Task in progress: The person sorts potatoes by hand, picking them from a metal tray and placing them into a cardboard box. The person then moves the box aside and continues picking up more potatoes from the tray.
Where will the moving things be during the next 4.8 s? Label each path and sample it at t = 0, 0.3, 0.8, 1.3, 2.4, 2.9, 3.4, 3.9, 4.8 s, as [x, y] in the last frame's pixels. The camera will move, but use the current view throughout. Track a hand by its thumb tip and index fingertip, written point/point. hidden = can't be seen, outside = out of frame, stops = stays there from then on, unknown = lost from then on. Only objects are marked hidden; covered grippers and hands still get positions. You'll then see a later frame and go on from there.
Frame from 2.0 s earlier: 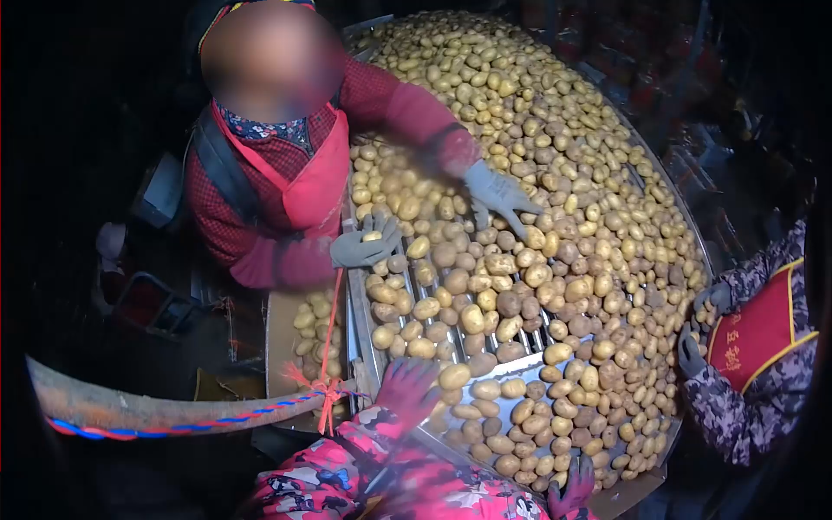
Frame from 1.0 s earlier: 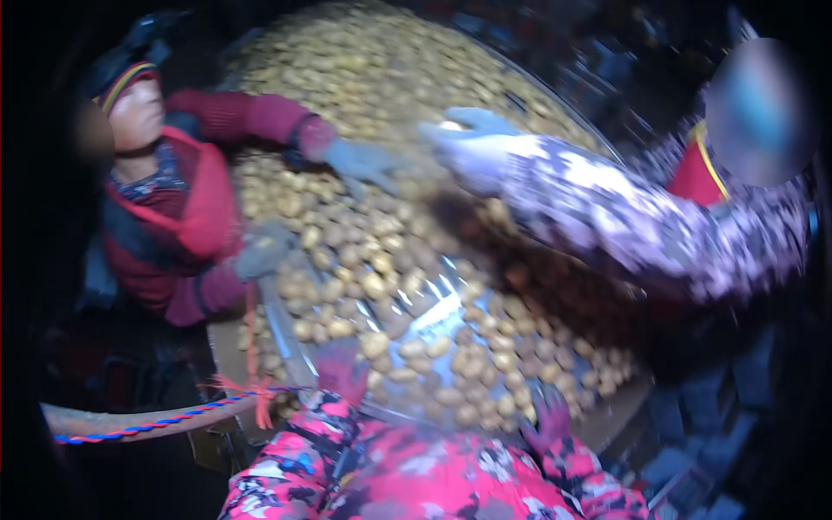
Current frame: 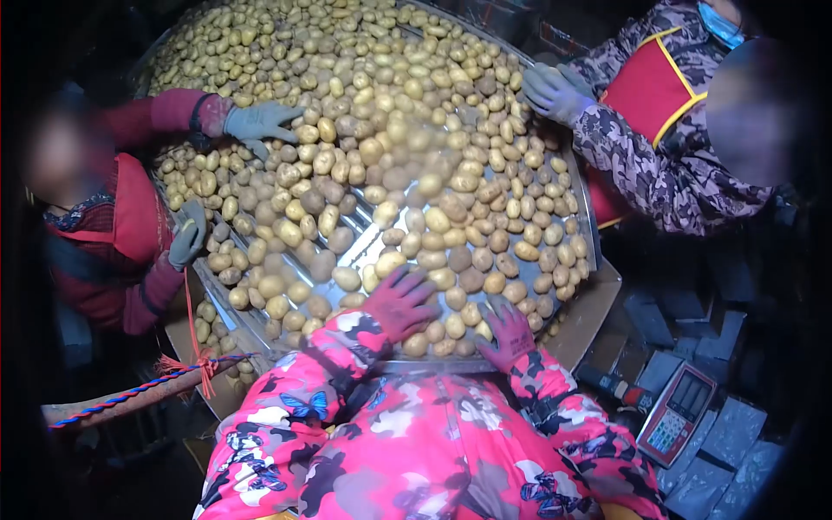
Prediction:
oblong yellow potato: hidden hidden hidden hidden hidden [282, 211] [285, 179] [276, 209] [415, 308]
left hand: [420, 321]/[435, 304] [286, 289]/[266, 263] [281, 304]/[268, 280] [282, 301]/[266, 277] [284, 306]/[266, 285] [286, 306]/[268, 284] [278, 298]/[263, 277] [284, 303]/[268, 282] [288, 306]/[270, 285]
right hand: [478, 343]/[483, 309] [479, 342]/[485, 306] [475, 241]/[493, 200] [356, 198]/[360, 164] [343, 244]/[342, 237] [278, 230]/[274, 201] [277, 190]/[279, 166] [274, 221]/[274, 202] [414, 321]/[408, 305]

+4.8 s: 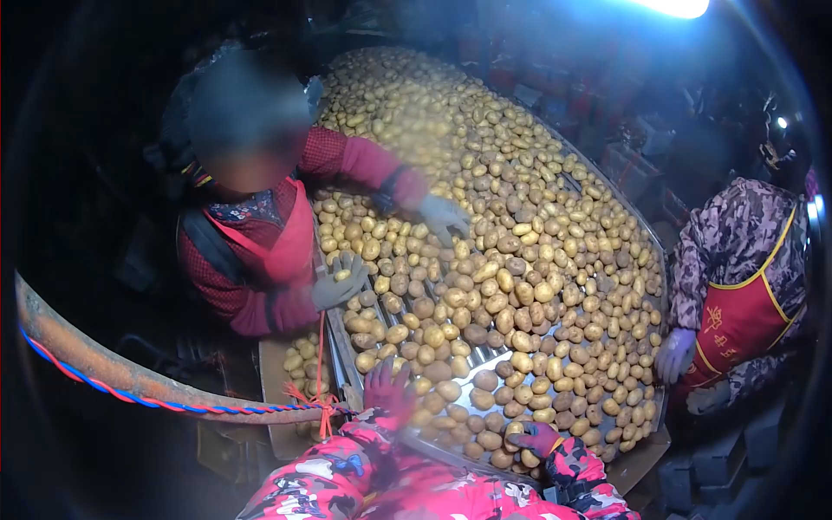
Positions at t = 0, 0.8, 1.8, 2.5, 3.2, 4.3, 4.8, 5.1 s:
oblong yellow potato: [515, 429] [441, 313] [560, 380] [472, 283] [519, 441] [522, 437] [495, 433] [455, 440]
round yellow potato: hidden hidden [556, 353] hidden hidden hidden [511, 447] [472, 455]
left hand: [413, 389]/[406, 365] [413, 387]/[406, 362] [414, 385]/[409, 360] [410, 382]/[404, 358] [415, 387]/[408, 361] [414, 390]/[408, 364] [510, 427]/[525, 421] [478, 449]/[489, 431]
right hand: [511, 440]/[508, 426] [436, 325]/[441, 304] [559, 358]/[550, 348] [467, 289]/[476, 269] [510, 449]/[513, 443] [516, 442]/[514, 436] [566, 408]/[552, 397] [553, 429]/[542, 427]

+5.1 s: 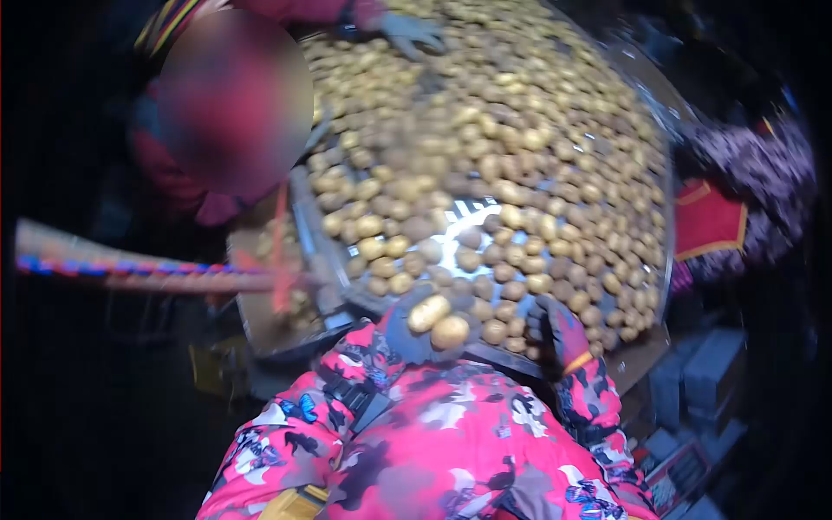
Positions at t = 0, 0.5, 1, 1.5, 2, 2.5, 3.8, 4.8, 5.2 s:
oblong yellow potato: [428, 313] [307, 317] [318, 323] [297, 328] [269, 344] [278, 333] hidden hidden hidden
round yellow potato: [450, 333] [318, 298] hidden hidden hidden hidden hidden hidden hidden
left hand: [456, 324]/[470, 302] [296, 302]/[310, 290] [293, 311]/[310, 296] [289, 324]/[300, 307] [267, 345]/[272, 324] [261, 331]/[275, 316] [458, 323]/[458, 278] [412, 268]/[412, 232] [429, 250]/[425, 213]
right hand: [548, 305]/[535, 302] [509, 295]/[505, 288] [503, 299]/[499, 292] [487, 300]/[480, 295] [477, 280]/[471, 284] [488, 275]/[483, 283] [564, 357]/[556, 350] [582, 367]/[566, 364] [573, 369]/[564, 363]

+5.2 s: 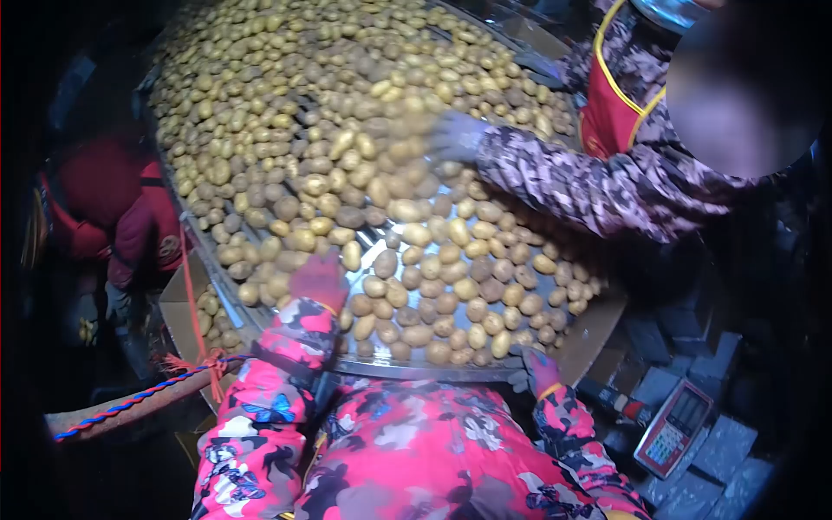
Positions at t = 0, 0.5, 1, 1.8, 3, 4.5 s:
large tan potato: hidden [357, 303] [236, 403] hidden hidden hidden
left hand: [346, 287]/[332, 253] [335, 281]/[365, 273] [220, 387]/[237, 381] [374, 323]/[393, 301] [257, 427]/[252, 413] [302, 312]/[292, 291]
right hand: [528, 353]/[518, 349] [529, 349]/[513, 348] [503, 268]/[498, 254] [421, 326]/[420, 287] [459, 319]/[453, 295] [416, 213]/[421, 171]

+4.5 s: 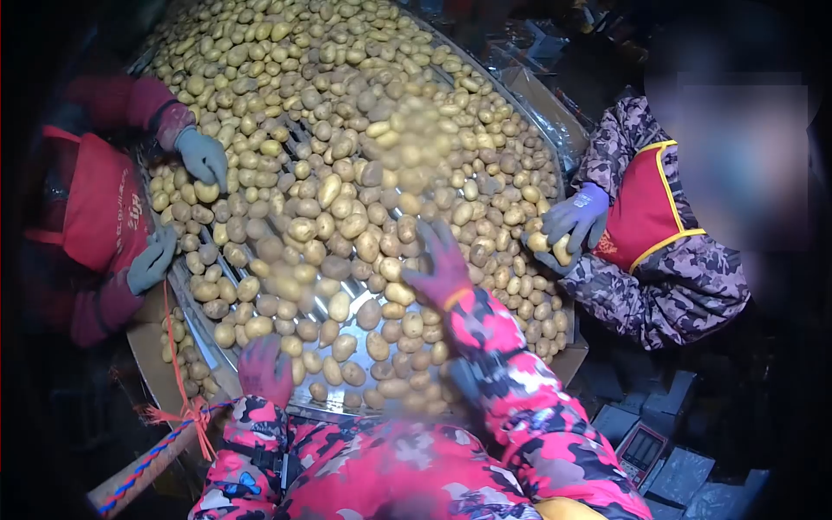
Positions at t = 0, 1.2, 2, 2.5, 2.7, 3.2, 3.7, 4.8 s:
oval yellow potato: hidden [366, 267] [387, 329] [387, 393] [354, 401] [337, 412] [325, 413] [234, 458]
left hand: [286, 360]/[276, 340] [286, 357]/[277, 339] [287, 355]/[278, 340] [364, 400]/[372, 375] [350, 424]/[355, 390] [349, 429]/[328, 391] [344, 426]/[321, 389] [234, 456]/[226, 440]
right hand: [405, 278]/[416, 237] [359, 282]/[355, 250] [391, 344]/[369, 307] [388, 392]/[370, 376] [357, 421]/[338, 392] [341, 426]/[323, 395] [362, 359]/[341, 371] [376, 361]/[365, 376]

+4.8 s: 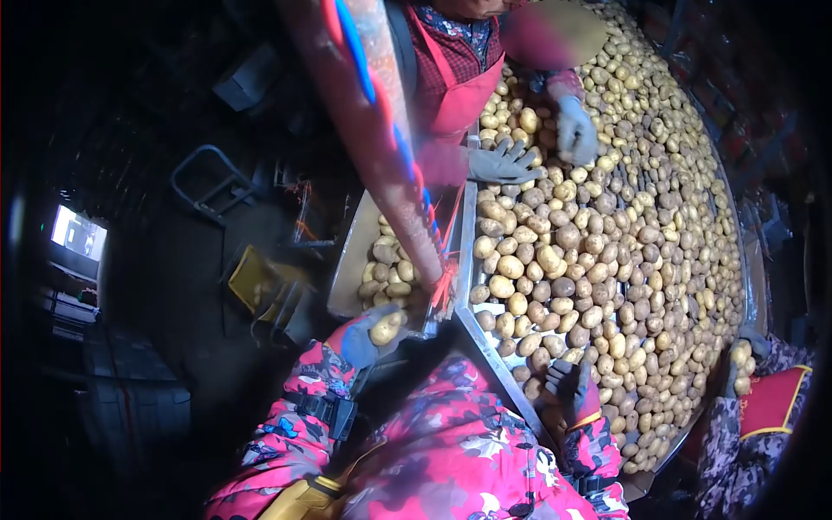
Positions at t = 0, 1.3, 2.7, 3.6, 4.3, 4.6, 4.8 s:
left hand: [391, 328]/[395, 311] [409, 344]/[424, 342] [549, 360]/[570, 331] [373, 278]/[384, 276] [569, 413]/[598, 391] stops
right hand: [581, 359]/[558, 365] [583, 394]/[561, 392] [594, 416]/[616, 403] [575, 405]/[581, 386] [578, 472]/[593, 459] [571, 473]/[585, 462] [575, 475]/[588, 465]

